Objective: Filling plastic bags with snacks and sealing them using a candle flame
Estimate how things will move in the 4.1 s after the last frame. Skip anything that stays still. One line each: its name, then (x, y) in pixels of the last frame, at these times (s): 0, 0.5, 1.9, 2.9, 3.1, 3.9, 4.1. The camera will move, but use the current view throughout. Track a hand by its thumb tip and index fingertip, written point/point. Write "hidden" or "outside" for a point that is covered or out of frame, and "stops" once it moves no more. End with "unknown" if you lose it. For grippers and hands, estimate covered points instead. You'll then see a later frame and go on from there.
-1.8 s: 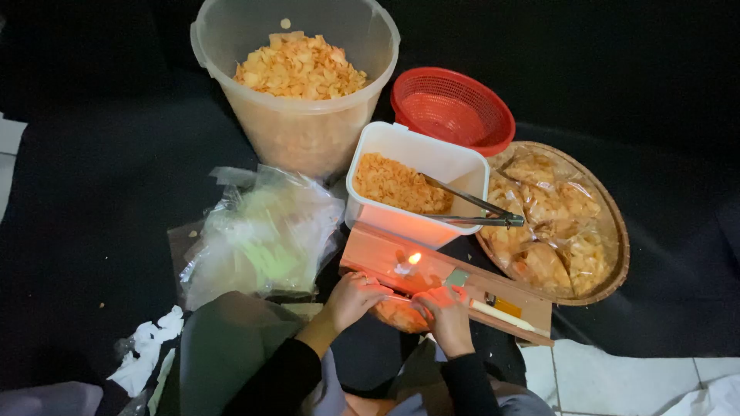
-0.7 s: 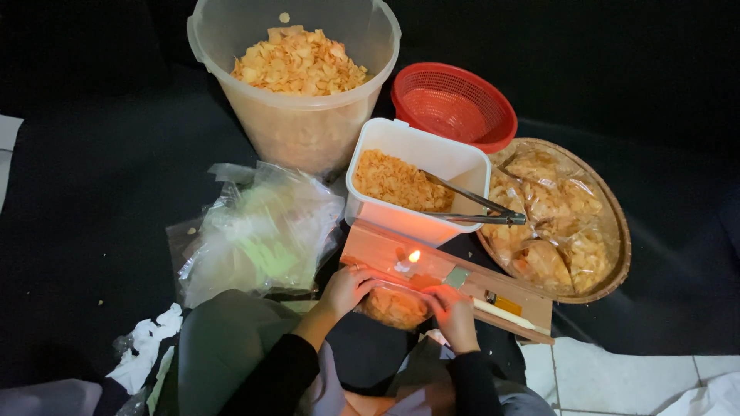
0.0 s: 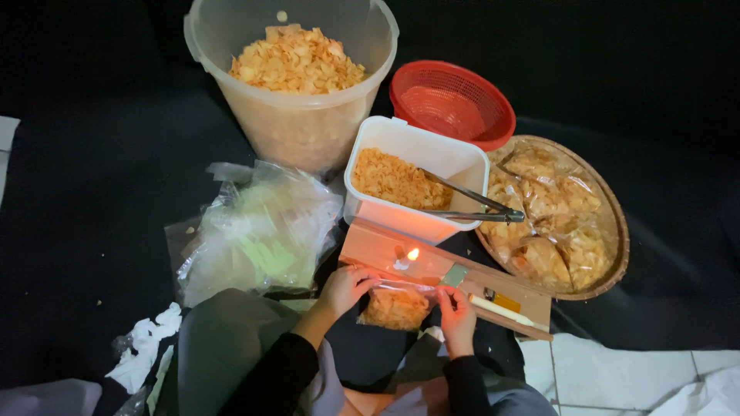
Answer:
left hand: (378, 281)/(378, 278) (375, 280)/(378, 279) (378, 279)/(374, 277) (375, 275)/(377, 278) (372, 277)/(376, 276) (386, 296)/(388, 299) (380, 298)/(392, 299)
right hand: (442, 291)/(438, 291) (442, 296)/(436, 296) (404, 289)/(407, 289) (447, 291)/(439, 294) (442, 286)/(437, 292) (431, 299)/(425, 301) (410, 296)/(408, 289)

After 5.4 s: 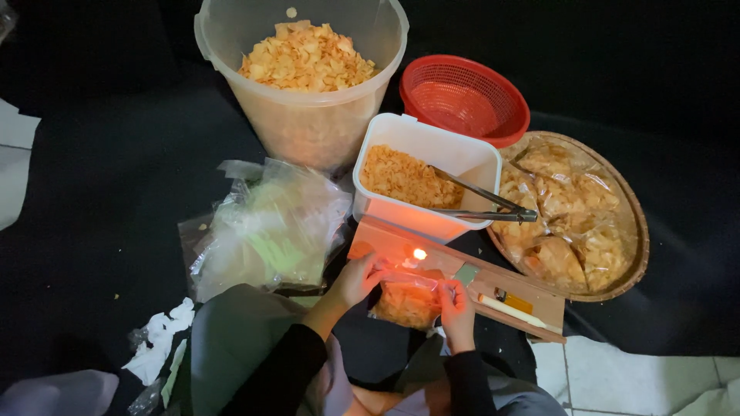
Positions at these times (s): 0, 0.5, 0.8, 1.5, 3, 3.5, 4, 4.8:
left hand: (386, 273)/(383, 263) (379, 282)/(382, 273) (391, 285)/(400, 277) (392, 295)/(397, 284) (385, 268)/(385, 265) (381, 260)/(382, 253) (386, 254)/(377, 248) (389, 250)/(378, 245)
right hand: (444, 284)/(439, 293) (440, 284)/(434, 291) (435, 290)/(431, 295) (416, 286)/(437, 287) (455, 289)/(448, 294) (456, 276)/(449, 288) (459, 270)/(454, 286) (460, 270)/(457, 283)

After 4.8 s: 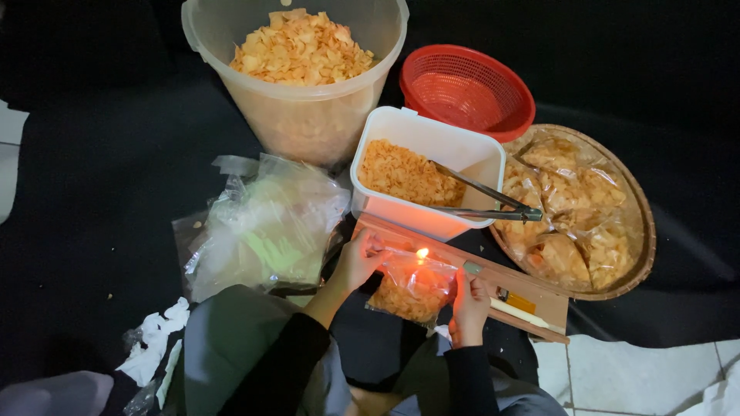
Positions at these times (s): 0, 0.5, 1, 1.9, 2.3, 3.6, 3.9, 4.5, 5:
small clear plastic bag of orange chips: (412, 289) (410, 289) (411, 287) (414, 291) (409, 291) (416, 296) (417, 295) (419, 295) (424, 298)
left hand: (390, 253)/(378, 247) (388, 254)/(375, 246) (389, 253)/(376, 245) (391, 250)/(382, 241) (387, 248)/(375, 242) (392, 257)/(390, 257) (395, 260)/(394, 256) (397, 256)/(394, 253) (404, 257)/(381, 254)
right hand: (463, 272)/(459, 286) (462, 273)/(459, 287) (463, 274)/(460, 283) (468, 278)/(465, 285) (463, 276)/(460, 284) (469, 280)/(469, 298) (468, 280)/(466, 296) (469, 278)/(468, 297) (476, 282)/(473, 296)

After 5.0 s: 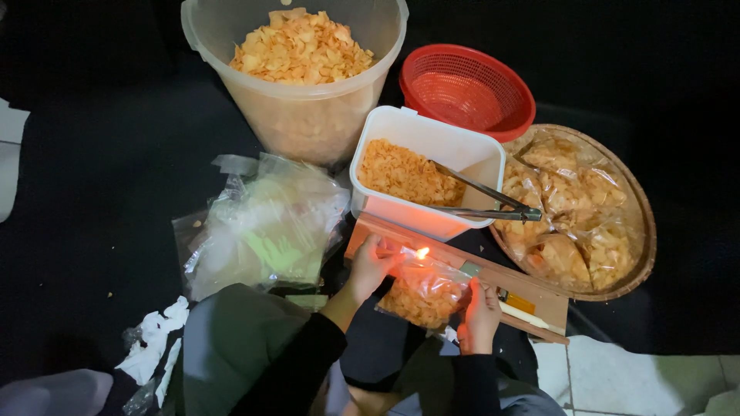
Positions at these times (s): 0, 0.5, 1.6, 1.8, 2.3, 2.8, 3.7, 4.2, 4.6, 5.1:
small clear plastic bag of orange chips: (424, 296) (435, 299) (420, 297) (408, 301) (400, 303) (391, 305) (394, 310) stops
left hand: (405, 255)/(382, 252) (413, 261)/(393, 257) (395, 270)/(377, 265) (384, 277)/(367, 266) (377, 278)/(361, 267) (373, 285)/(361, 273) (378, 298)/(363, 289) (382, 306)/(369, 294) (383, 308)/(369, 294) (379, 301)/(364, 290)
right hand: (477, 280)/(473, 294) (489, 289)/(486, 295) (472, 292)/(469, 301) (458, 296)/(453, 300) (448, 302)/(446, 299) (400, 299)/(404, 285) (395, 315)/(406, 285) (381, 314)/(390, 295) (391, 307)/(391, 310) (410, 312)/(406, 307)

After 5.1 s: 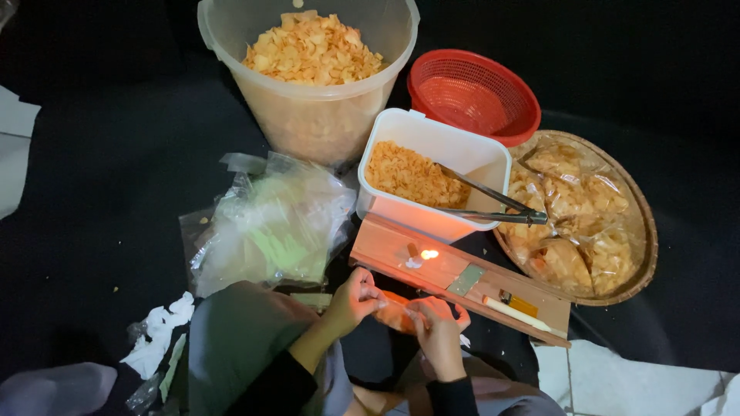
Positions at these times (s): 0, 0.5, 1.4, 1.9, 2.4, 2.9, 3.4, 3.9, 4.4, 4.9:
small clear plastic bag of orange chips: (395, 312) (398, 311) (390, 318) (389, 324) (394, 327) (394, 332) (391, 335) (392, 333) (394, 319) (392, 320)
left hand: (384, 301)/(369, 290) (376, 291)/(363, 281) (389, 305)/(387, 306) (392, 308)/(387, 316) (393, 311)/(385, 322) (385, 298)/(379, 313) (378, 303)/(378, 313) (380, 301)/(379, 305) (399, 318)/(394, 327) (396, 320)/(389, 333)
right hand: (414, 313)/(410, 308) (426, 321)/(426, 327) (406, 334)/(408, 346) (392, 325)/(399, 318) (403, 309)/(400, 302) (408, 308)/(404, 318) (393, 301)/(390, 301) (413, 330)/(407, 325) (408, 322)/(405, 329) (410, 330)/(406, 329)

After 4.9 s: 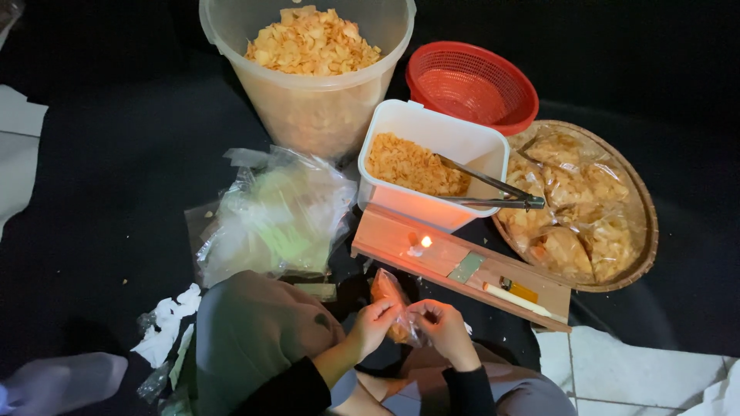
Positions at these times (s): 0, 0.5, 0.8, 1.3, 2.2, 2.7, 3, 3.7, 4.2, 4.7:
small clear plastic bag of orange chips: (393, 306) (390, 302) (389, 303) (388, 303) (390, 305) (401, 310) (397, 309) (395, 311) (397, 307) (411, 311)
left hand: (397, 307)/(390, 320) (395, 305)/(396, 316) (412, 320)/(417, 324) (413, 321)/(420, 325) (412, 325)/(420, 326) (390, 304)/(393, 311) (410, 318)/(410, 318) (410, 320)/(408, 325) (403, 313)/(407, 317) (385, 288)/(383, 291)
right hand: (411, 315)/(407, 315) (418, 318)/(416, 320) (420, 321)/(417, 314) (425, 316)/(424, 307) (414, 305)/(410, 306) (420, 306)/(419, 307) (415, 310)/(414, 317) (418, 314)/(418, 319) (413, 324)/(411, 311) (448, 316)/(441, 309)

